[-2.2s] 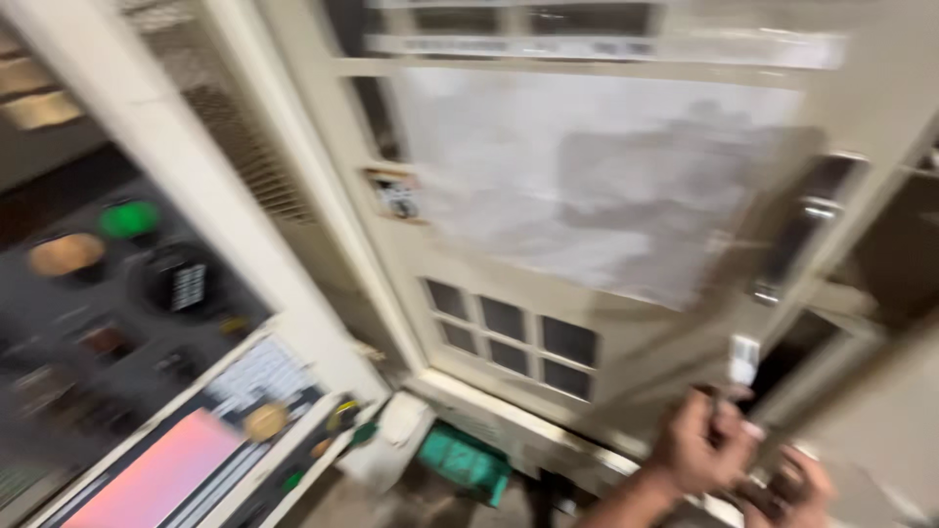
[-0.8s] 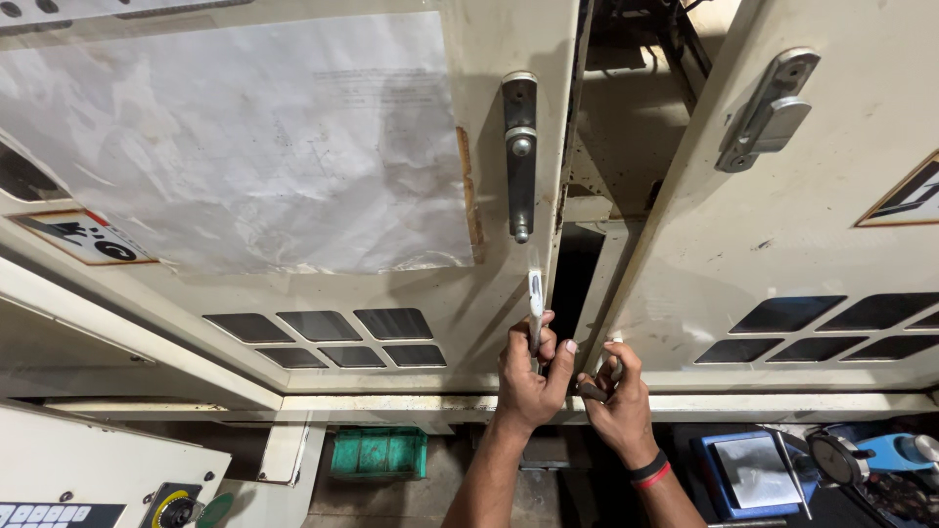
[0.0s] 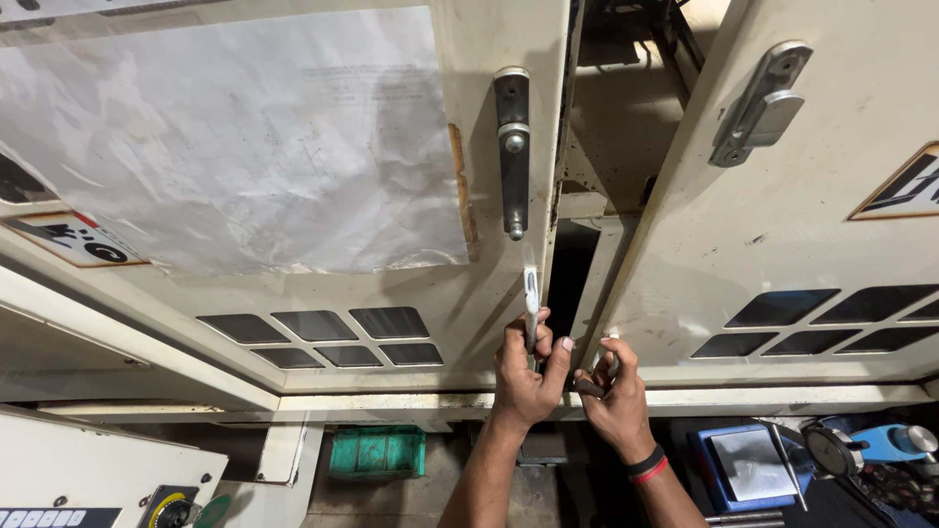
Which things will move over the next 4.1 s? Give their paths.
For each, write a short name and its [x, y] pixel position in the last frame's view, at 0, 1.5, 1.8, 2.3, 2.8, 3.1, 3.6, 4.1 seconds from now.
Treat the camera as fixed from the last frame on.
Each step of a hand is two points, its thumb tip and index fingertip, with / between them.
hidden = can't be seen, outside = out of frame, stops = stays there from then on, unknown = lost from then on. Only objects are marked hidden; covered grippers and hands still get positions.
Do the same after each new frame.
left hand: [564, 340]/[546, 311] [562, 341]/[544, 310] [561, 341]/[543, 311] [561, 342]/[543, 311] [578, 374]/[532, 343] outside/[761, 506] [753, 517]/[770, 490] outside

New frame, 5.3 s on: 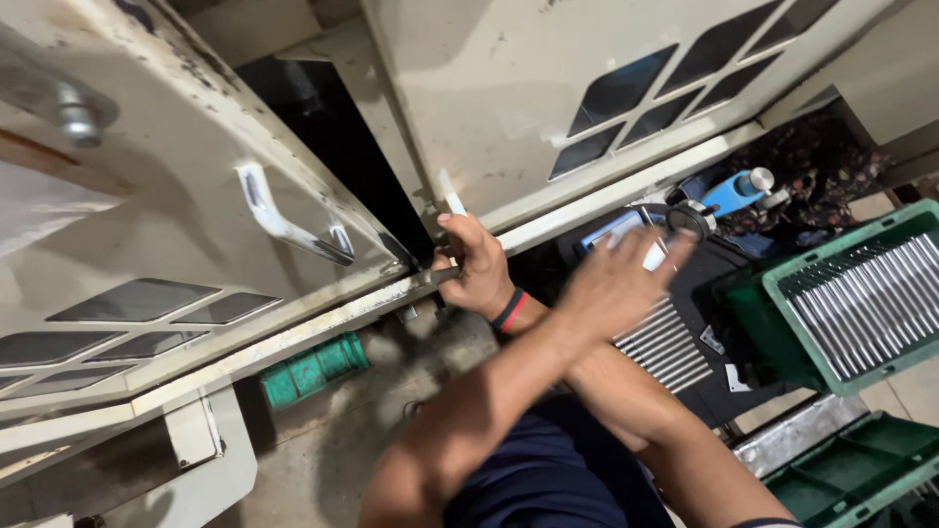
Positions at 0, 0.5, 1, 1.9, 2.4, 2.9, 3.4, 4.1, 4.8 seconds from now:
cream sliding machine door with taped paper sheets: [103, 235] [103, 235] outside outside outside outside outside outside outside
left hand: [671, 285]/[690, 230] [372, 275]/[305, 283] [360, 228]/[341, 230] [364, 237]/[340, 235] [364, 239]/[341, 236] [361, 241]/[340, 237] [364, 242]/[341, 232] stops

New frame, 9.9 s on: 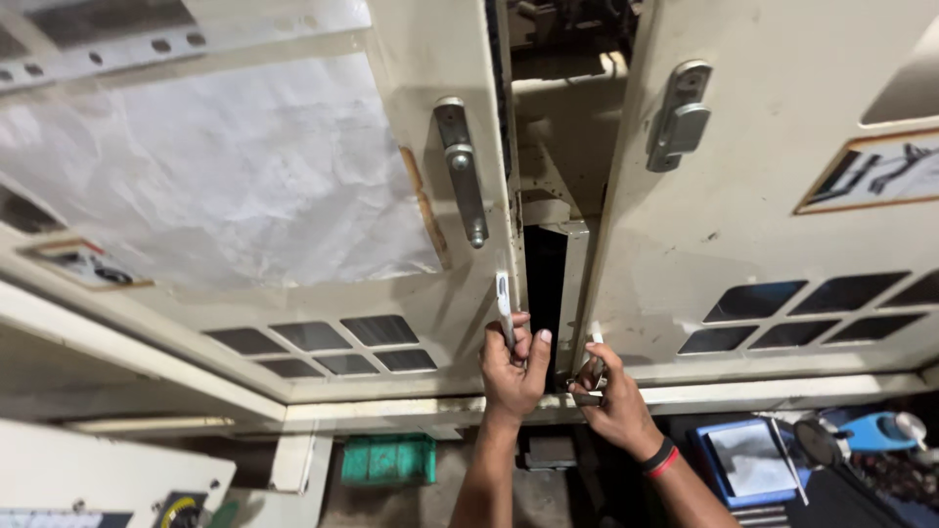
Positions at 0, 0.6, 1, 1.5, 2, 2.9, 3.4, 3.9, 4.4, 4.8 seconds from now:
cream sliding machine door with taped paper sheets: [242, 191] [232, 190] [249, 191] [263, 189] [236, 188] [231, 202] [234, 202] [233, 203] [231, 200] [201, 218]
steel rod: [587, 399] [588, 398] [581, 390] [586, 385] [594, 390] [601, 389] [602, 390] [601, 389] [604, 390] [610, 408]
left hand: [545, 334]/[528, 317] [543, 332]/[523, 317] [541, 334]/[526, 327] [526, 329]/[514, 332] [514, 327]/[498, 336] [506, 327]/[490, 332] [508, 328]/[490, 331] [507, 329]/[491, 331] [498, 332]/[482, 326] [457, 333]/[439, 326]
right hand: [573, 388]/[591, 340] [573, 387]/[588, 347] [569, 383]/[589, 347] [575, 385]/[598, 343] [580, 387]/[602, 344] [586, 386]/[606, 344] [585, 387]/[607, 344] [585, 387]/[606, 343] [587, 388]/[609, 345] [594, 402]/[621, 343]

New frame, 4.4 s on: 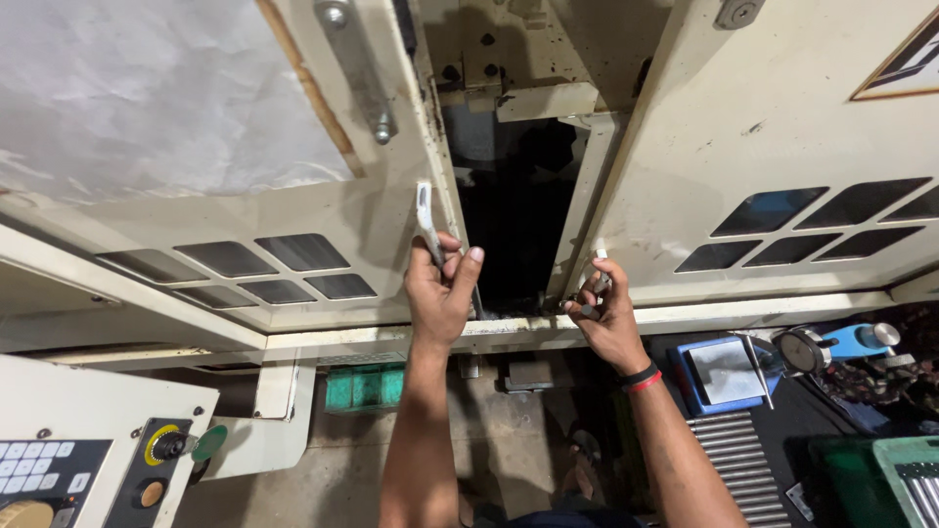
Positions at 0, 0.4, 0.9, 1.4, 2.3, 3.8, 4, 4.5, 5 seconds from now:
cream sliding machine door with taped paper sheets: [147, 106] [117, 124] [108, 149] [40, 168] outside outside outside outside outside
steel rod: [585, 309] [591, 326] [886, 424] [656, 340] [442, 262] hidden hidden hidden hidden
steel rod: hidden hidden hidden hidden hidden [416, 147] [418, 149] [395, 160] [395, 159]
left hand: [474, 253]/[457, 248] [431, 257]/[411, 250] [358, 251]/[334, 247] [265, 258]/[240, 256] [230, 263]/[204, 260] [242, 247]/[217, 245] stops
right hand: [568, 309]/[590, 264] [575, 322]/[602, 261] [918, 422]/[894, 400] [638, 447]/[642, 446] [457, 239]/[454, 238] [441, 112]/[427, 123] [440, 111]/[427, 124] [408, 110]/[403, 119] [396, 120]/[402, 123]

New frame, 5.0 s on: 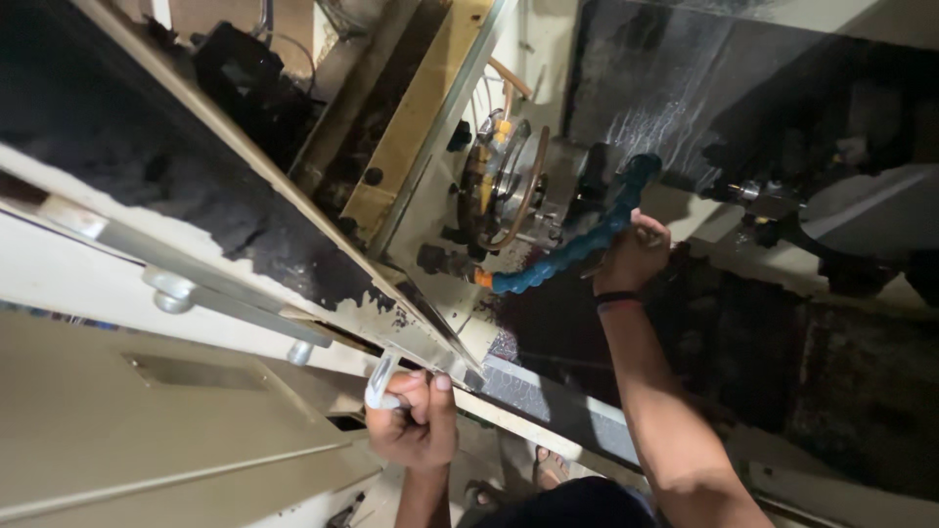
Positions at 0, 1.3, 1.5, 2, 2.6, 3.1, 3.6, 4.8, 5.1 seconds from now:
cream sliding machine door with taped paper sheets: [154, 271] [165, 209] [173, 208] [144, 225] [342, 360] stops
steel rod: [612, 254] [621, 255] [627, 245] [635, 362] outside outside [724, 523] hidden hidden
left hand: [439, 379]/[416, 377] [440, 364]/[427, 372] [440, 368]/[428, 374] [414, 352]/[395, 353] [501, 504]/[475, 478] outside outside outside outside
right hand: [636, 210]/[642, 216] [613, 210]/[621, 209] [627, 203]/[641, 199] [614, 349]/[616, 326] outside/[629, 504] outside/[627, 487] [667, 486]/[688, 492] outside outside

